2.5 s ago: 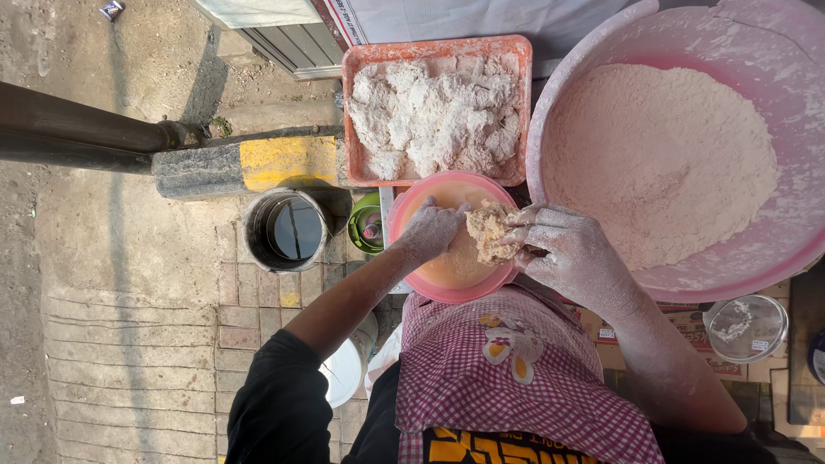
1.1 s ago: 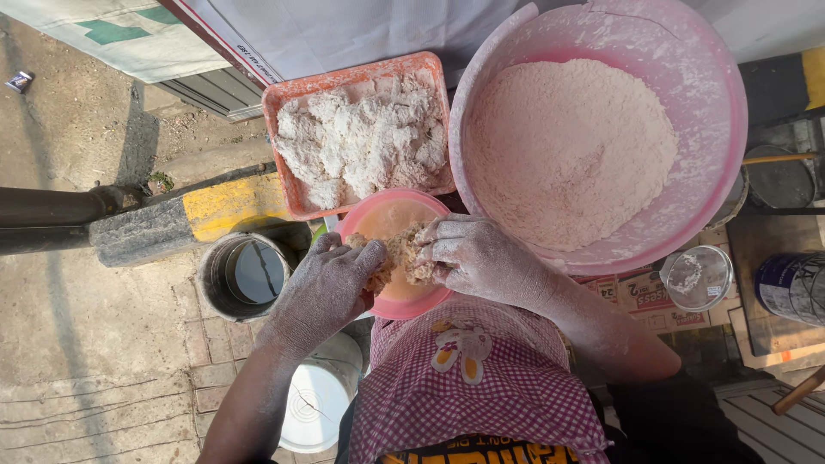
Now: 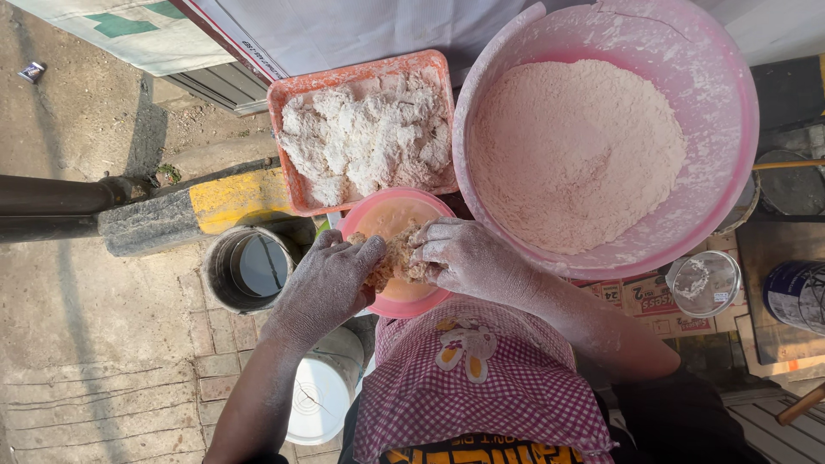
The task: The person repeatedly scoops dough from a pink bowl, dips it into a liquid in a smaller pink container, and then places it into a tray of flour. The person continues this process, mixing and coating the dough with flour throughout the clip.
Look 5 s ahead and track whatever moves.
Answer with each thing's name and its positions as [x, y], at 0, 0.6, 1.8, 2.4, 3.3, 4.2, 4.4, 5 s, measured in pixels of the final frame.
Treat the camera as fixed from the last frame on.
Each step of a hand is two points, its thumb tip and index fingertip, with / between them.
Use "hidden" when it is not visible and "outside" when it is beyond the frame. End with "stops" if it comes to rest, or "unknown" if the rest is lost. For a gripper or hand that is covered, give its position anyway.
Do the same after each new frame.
battered chicken piece: [407, 255] [554, 199] hidden [509, 201] stops
battered chicken piece: [373, 262] [374, 264] [390, 277] [401, 271] stops
coated chicken piece: hidden [426, 126] [379, 120] [374, 99] [375, 80] [382, 86] [373, 87] [380, 90]
left hand: [369, 293]/[376, 248] [367, 291]/[372, 254] [388, 296]/[398, 250] [395, 288]/[403, 244] [400, 284]/[406, 249] [401, 286]/[411, 245] stops
right hand: [428, 273]/[420, 258] [602, 231]/[598, 199] [407, 134]/[392, 127] [396, 77]/[392, 65] [401, 73]/[396, 64] [417, 134]/[408, 114] [413, 121]/[411, 100] [387, 146]/[392, 123]

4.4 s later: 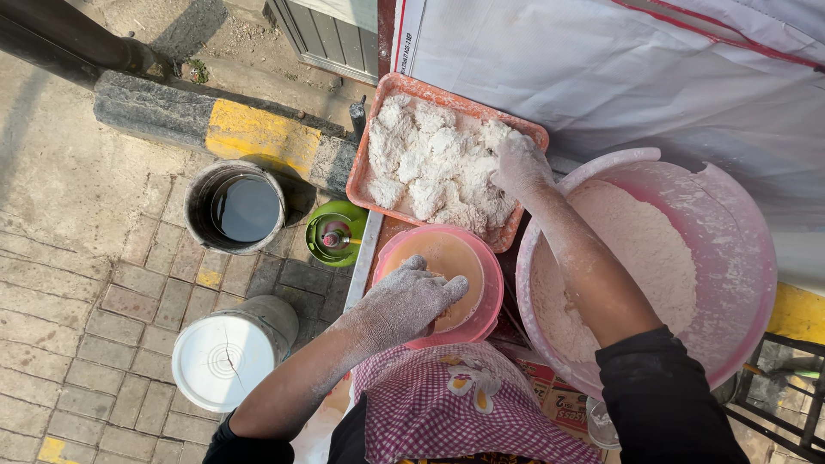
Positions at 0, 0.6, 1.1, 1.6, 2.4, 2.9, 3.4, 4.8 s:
battered chicken piece: [440, 304] [437, 304] [438, 305] [437, 309] [437, 304] [431, 312] [430, 303] [411, 283]
coated chicken piece: [494, 142] [496, 146] [489, 152] [498, 160] [495, 165] [490, 170] [512, 154] hidden
left hand: [429, 321]/[459, 287] [430, 315]/[458, 285] [430, 315]/[455, 287] [433, 318]/[457, 292] [422, 327]/[456, 299] [421, 329]/[460, 295] [429, 321]/[461, 293] [407, 304]/[435, 270]
right hand: [495, 183]/[502, 165] [458, 188]/[472, 172] [485, 176]/[480, 163] [497, 169]/[505, 150] [514, 169]/[506, 136] [512, 156]/[498, 123] [520, 155]/[511, 116] [439, 275]/[434, 268]

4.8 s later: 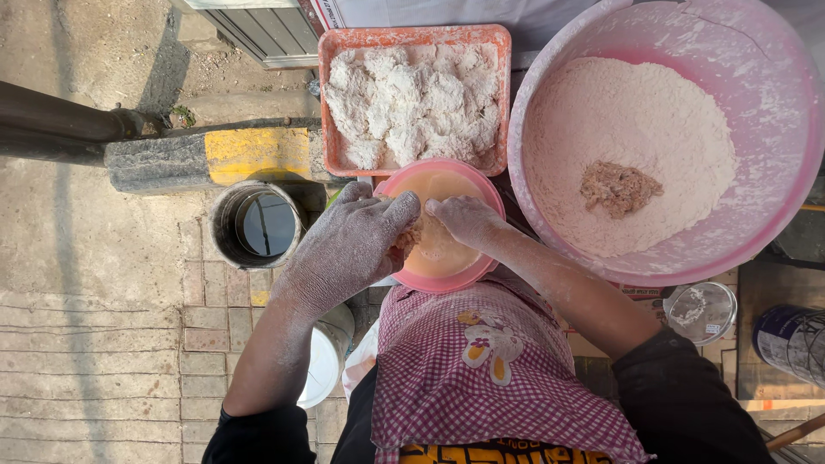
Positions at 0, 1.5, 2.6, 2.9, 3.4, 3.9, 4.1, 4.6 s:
battered chicken piece: [405, 236] [395, 229] [354, 158] [510, 68] [623, 188] stops
coated chicken piece: hidden [441, 237] [433, 246] [432, 248] [473, 271] [460, 284] [460, 284] [456, 270]
coated chicken piece: hidden hidden hidden hidden hidden [395, 99] [382, 99] [352, 84]
left hand: [394, 258]/[404, 215] [392, 252]/[393, 207] [359, 159]/[368, 110] [503, 108]/[556, 34] [601, 191]/[646, 146] [409, 122]/[399, 86] [389, 111]/[378, 87] [365, 118]/[357, 105]
right hand: [444, 216]/[437, 212] [469, 259]/[450, 207] [427, 230]/[425, 206] [434, 247]/[417, 216] [477, 282]/[467, 258] [475, 296]/[458, 265] [476, 293]/[460, 263] [467, 286]/[457, 256]

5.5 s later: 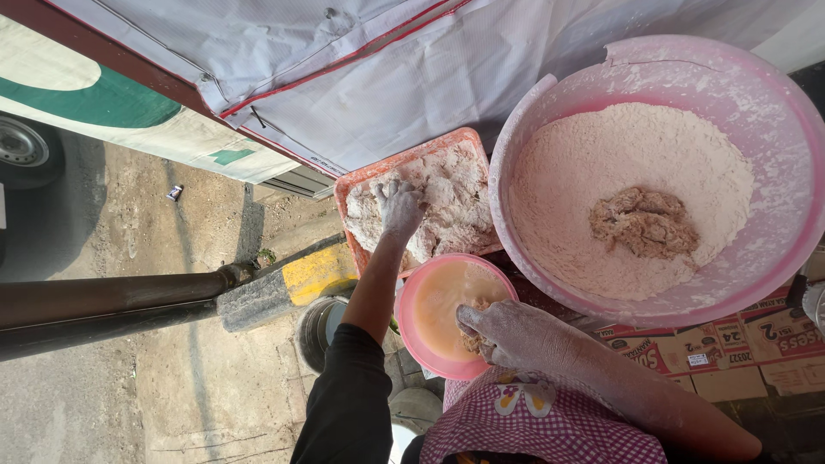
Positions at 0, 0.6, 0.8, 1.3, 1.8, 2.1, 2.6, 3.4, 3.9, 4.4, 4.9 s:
coated chicken piece: [391, 195] [380, 206] [365, 203] [374, 194] [376, 202] [375, 200] [381, 187] [379, 191] [366, 195] [379, 179] [393, 172]
left hand: [428, 207]/[423, 198] [374, 204]/[367, 193] [356, 197]/[347, 189] [424, 216]/[408, 212] [379, 206]/[380, 208] [361, 195]/[367, 202] [422, 209]/[411, 191] [389, 205]/[387, 204] [359, 196]/[351, 188] [374, 192]/[366, 167] [393, 172]/[393, 162]

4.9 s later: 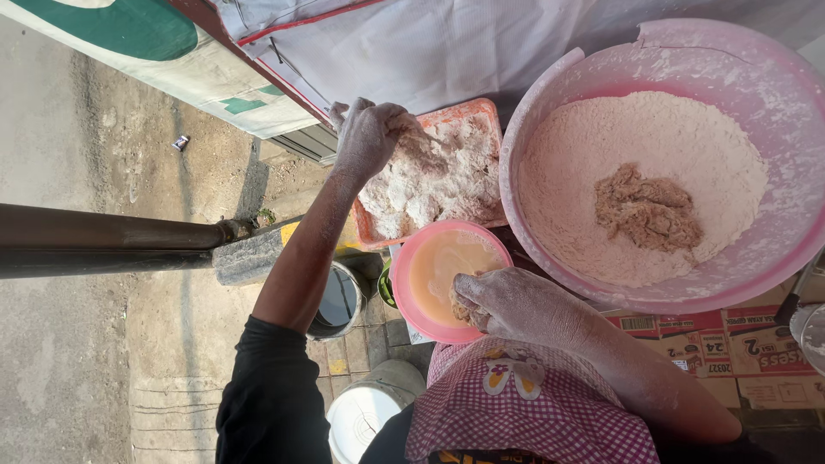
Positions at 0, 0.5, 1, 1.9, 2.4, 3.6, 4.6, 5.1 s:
coated chicken piece: [469, 305] [473, 314] [481, 299] [475, 292] [478, 291] [480, 281] hidden hidden
coated chicken piece: [410, 131] [426, 130] [421, 137] hidden hidden [423, 272] stops
left hand: [410, 132]/[411, 120] [421, 133]/[428, 127] [407, 148]/[410, 125] [453, 275]/[456, 270] [454, 281]/[455, 275] [421, 301]/[416, 275] [438, 303]/[431, 285] [447, 306]/[442, 285]
right hand: [475, 318]/[471, 301] [477, 320]/[473, 305] [488, 311]/[483, 294] [497, 308]/[501, 284] [498, 309]/[502, 282] [523, 297]/[533, 278] [418, 191]/[409, 166] [435, 168]/[425, 153]

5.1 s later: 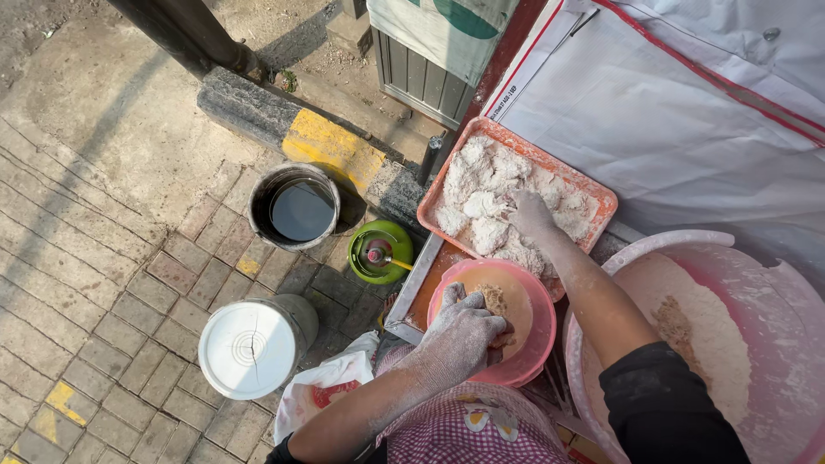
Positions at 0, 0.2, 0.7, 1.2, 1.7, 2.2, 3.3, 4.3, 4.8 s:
coated chicken piece: [491, 309] [494, 312] [494, 304] [494, 307] [498, 314] [494, 313] [492, 318] [497, 315] [503, 326]
floured chicken piece: [487, 205] [522, 194] [541, 187] [519, 194] [523, 191] [549, 190] [519, 184] [545, 197] [553, 211]
right hand: [511, 211]/[512, 192] [543, 196]/[547, 178] [514, 197]/[523, 189] [521, 206]/[534, 192] [508, 207]/[522, 190] [565, 188]/[575, 177] [514, 179]/[527, 176] [557, 203]/[553, 195] [562, 214]/[574, 201]

